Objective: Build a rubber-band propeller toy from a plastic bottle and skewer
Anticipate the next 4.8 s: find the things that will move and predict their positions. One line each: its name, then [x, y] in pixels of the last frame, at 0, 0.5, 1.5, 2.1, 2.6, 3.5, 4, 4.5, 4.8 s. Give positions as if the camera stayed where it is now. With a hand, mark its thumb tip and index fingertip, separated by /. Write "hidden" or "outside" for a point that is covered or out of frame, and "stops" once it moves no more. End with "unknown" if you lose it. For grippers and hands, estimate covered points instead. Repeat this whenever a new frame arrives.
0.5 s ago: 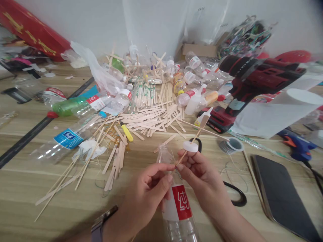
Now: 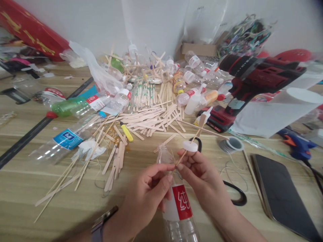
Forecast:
bamboo skewer with craft-stick propeller: [177, 165] [177, 165] [176, 164] [176, 165] [176, 165] [175, 166] [175, 165] [175, 166] [172, 169]
white bottle cap: [190, 146] [190, 145] [189, 145] [188, 145] [189, 145] [189, 145] [188, 145] [184, 148] [175, 161]
left hand: [174, 172]/[177, 168] [174, 174]/[177, 169] [173, 173]/[175, 169] [175, 173]/[177, 168] [175, 172]/[178, 169] [176, 171]/[175, 174] [174, 169]/[175, 172] [174, 170]/[171, 168] [174, 170]/[169, 170]
right hand: [176, 163]/[176, 156] [176, 162]/[176, 155] [179, 160]/[176, 153] [175, 162]/[175, 154] [175, 162]/[176, 154] [175, 161]/[176, 156] [176, 160]/[176, 155] [184, 149]/[182, 149] [184, 152]/[177, 145]

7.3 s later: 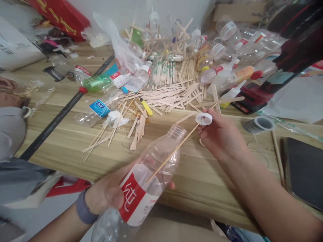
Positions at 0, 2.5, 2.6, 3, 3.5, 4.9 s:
clear plastic bottle with red and white label: hidden [145, 169] [157, 157] [169, 150] [170, 146] [164, 143]
bamboo skewer with craft-stick propeller: [184, 141] [186, 116] [192, 111] [215, 99] [220, 102] [210, 103]
white bottle cap: [204, 119] [198, 107] [205, 97] [231, 83] [240, 81] [226, 83]
right hand: [206, 106]/[206, 111] [196, 103]/[197, 111] [202, 94]/[207, 102] [240, 59]/[230, 68] [246, 55]/[240, 57] [229, 60]/[225, 68]

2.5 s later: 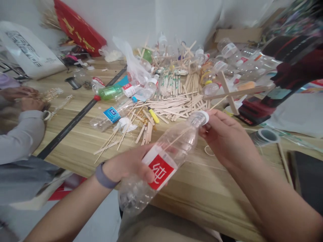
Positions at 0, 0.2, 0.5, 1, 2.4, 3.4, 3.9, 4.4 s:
clear plastic bottle with red and white label: [159, 167] [169, 156] [180, 152] [183, 149] [179, 147] [180, 153] [182, 160] [172, 149]
bamboo skewer with craft-stick propeller: [192, 125] [197, 120] [217, 111] [222, 114] [213, 115] [215, 122] [210, 130] [188, 122]
white bottle cap: [202, 118] [209, 109] [230, 98] [239, 97] [227, 99] [236, 100] [233, 102] [205, 81]
left hand: [158, 183]/[177, 152] [164, 164]/[185, 147] [172, 157]/[201, 143] [172, 151]/[203, 142] [166, 145]/[198, 140] [165, 157]/[199, 144] [165, 163]/[200, 162] [158, 148]/[192, 145]
right hand: [200, 114]/[202, 121] [206, 107]/[210, 113] [238, 80]/[229, 87] [242, 77]/[237, 79] [227, 81]/[225, 87] [241, 77]/[218, 88] [232, 91]/[210, 93] [206, 123]/[191, 120]

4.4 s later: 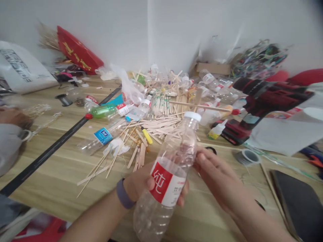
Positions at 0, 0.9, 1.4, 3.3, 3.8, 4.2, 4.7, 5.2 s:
clear plastic bottle with red and white label: [167, 183] [179, 173] [178, 174] [172, 169] [176, 179] [176, 184] stops
bamboo skewer with craft-stick propeller: [180, 153] [180, 151] [180, 151] [178, 153] [187, 159] [192, 161] [188, 160] [188, 162]
white bottle cap: [192, 116] [183, 120] [184, 119] [192, 117] [199, 129] [201, 130] [197, 133] [197, 134]
thin piece of string: hidden [192, 163] [193, 165] [206, 170] hidden hidden hidden hidden
left hand: [152, 185]/[185, 176] [192, 182]/[180, 154] [189, 183]/[181, 154] [166, 163]/[183, 165] [170, 175]/[189, 183] [168, 186]/[190, 189] [183, 194]/[194, 176] [181, 193]/[190, 188]
right hand: [197, 152]/[183, 147] [193, 161]/[192, 168] [198, 171]/[197, 176] [221, 165]/[208, 160] [202, 117]/[191, 126] [199, 125]/[187, 129] [191, 123]/[183, 128] [197, 125]/[185, 131]

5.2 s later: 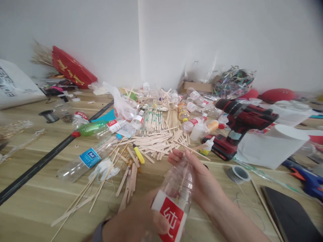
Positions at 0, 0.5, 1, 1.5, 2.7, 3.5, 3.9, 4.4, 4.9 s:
clear plastic bottle with red and white label: [169, 214] [173, 225] [172, 225] [176, 236] [159, 211] [149, 201] [149, 191] [140, 187] [140, 187]
bamboo skewer with craft-stick propeller: [179, 188] [185, 195] [185, 197] [189, 204] [160, 202] [149, 204] [145, 204] [135, 200] [135, 200]
white bottle cap: [186, 155] [190, 161] [196, 159] [199, 160] [170, 140] [154, 150] [160, 151] [160, 153] [160, 153]
thin piece of string: hidden hidden hidden hidden hidden [210, 207] [214, 210] [195, 227] [202, 222]
left hand: [173, 231]/[183, 220] outside/[187, 222] [173, 236]/[188, 233] outside/[193, 235] [151, 204]/[180, 209] [160, 192]/[148, 173] [151, 187]/[149, 172] [161, 219]/[175, 200] [172, 222]/[179, 226]
right hand: [185, 147]/[175, 151] [185, 153]/[181, 161] [194, 150]/[185, 155] [197, 153]/[192, 161] [201, 211]/[175, 220] [217, 209]/[211, 224] [220, 214]/[218, 231] [200, 234]/outside [218, 226]/[215, 237]

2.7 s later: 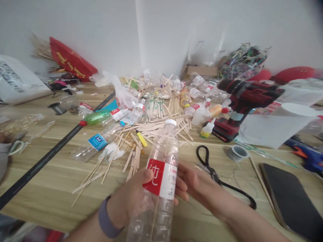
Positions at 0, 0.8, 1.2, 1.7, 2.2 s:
clear plastic bottle with red and white label: [160, 179] [153, 176] [152, 167] [144, 164] [144, 164]
bamboo skewer with craft-stick propeller: [161, 173] [153, 179] [149, 177] [139, 173] [139, 173]
white bottle cap: [171, 123] [157, 135] [162, 134] stops
thin piece of string: hidden [207, 178] [210, 180] [192, 192] [199, 189]
left hand: [152, 170]/[178, 176] [162, 166]/[151, 153] [153, 161]/[151, 150] [163, 187]/[175, 172] [172, 190]/[179, 193]
right hand: [194, 172]/[173, 183] [213, 178]/[208, 192] [215, 182]/[213, 196] [196, 197]/[201, 216] [214, 191]/[210, 201]

